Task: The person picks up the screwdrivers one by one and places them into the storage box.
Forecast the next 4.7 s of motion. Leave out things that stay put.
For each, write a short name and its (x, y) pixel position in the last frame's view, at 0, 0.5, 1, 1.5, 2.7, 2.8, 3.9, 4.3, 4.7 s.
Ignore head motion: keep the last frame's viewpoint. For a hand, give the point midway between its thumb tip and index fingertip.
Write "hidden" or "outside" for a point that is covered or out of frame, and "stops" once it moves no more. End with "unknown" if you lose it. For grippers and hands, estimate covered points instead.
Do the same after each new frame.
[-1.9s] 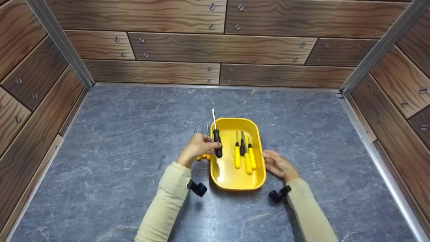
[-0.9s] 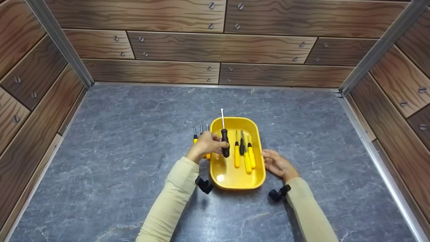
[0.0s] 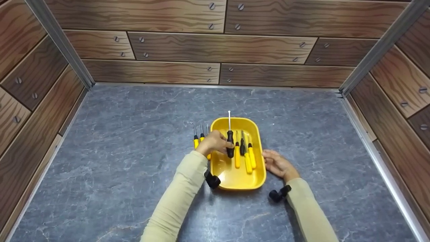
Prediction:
black-handled screwdriver: (230, 138) (232, 140) (233, 144) (233, 145) (233, 149) stops

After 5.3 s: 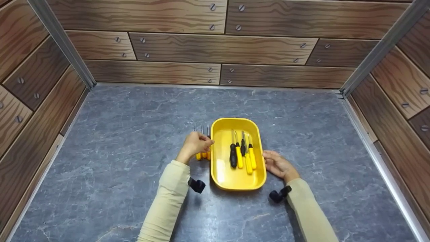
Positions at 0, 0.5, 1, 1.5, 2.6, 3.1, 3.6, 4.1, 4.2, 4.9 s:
left hand: (219, 146) (214, 150) (211, 152) (206, 154) (204, 155) stops

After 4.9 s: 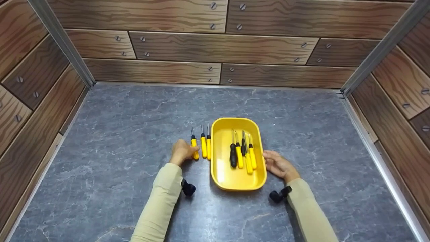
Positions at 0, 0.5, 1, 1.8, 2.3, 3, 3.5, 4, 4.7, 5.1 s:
yellow-handled screwdriver: (194, 143) (194, 143) (192, 141) (194, 139) (194, 137) (198, 134) (201, 131) (205, 130) (210, 129) (212, 128)
left hand: (203, 152) (203, 153) (202, 152) (202, 150) (203, 149) (205, 145) (208, 144) (212, 143) (216, 142) (218, 141)

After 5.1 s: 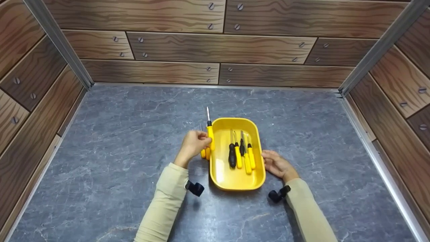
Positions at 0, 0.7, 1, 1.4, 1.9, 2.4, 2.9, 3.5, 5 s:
yellow-handled screwdriver: (210, 128) (215, 132) (217, 133) (220, 135) (222, 136) (224, 138) (226, 141) (226, 144) (227, 146)
left hand: (216, 141) (221, 144) (223, 147) (225, 149) (227, 150) stops

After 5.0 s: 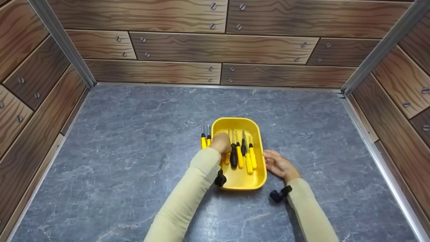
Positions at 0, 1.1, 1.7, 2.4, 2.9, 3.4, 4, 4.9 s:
left hand: (232, 149) (232, 148) (230, 145) (216, 144) (212, 147) (208, 151) (209, 150) (212, 149)

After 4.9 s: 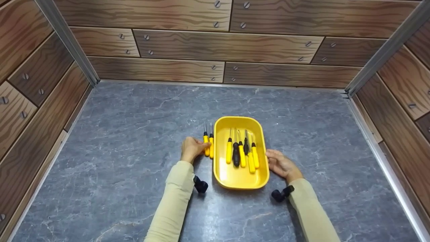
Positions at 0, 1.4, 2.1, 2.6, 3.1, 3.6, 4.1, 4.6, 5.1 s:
yellow-handled screwdriver: (206, 140) (203, 140) (201, 138) (201, 137) (201, 134) (203, 132) (207, 130) (211, 129) (215, 128)
left hand: (214, 148) (210, 148) (209, 145) (209, 145) (209, 142) (210, 141) (215, 140) (218, 140) (222, 139)

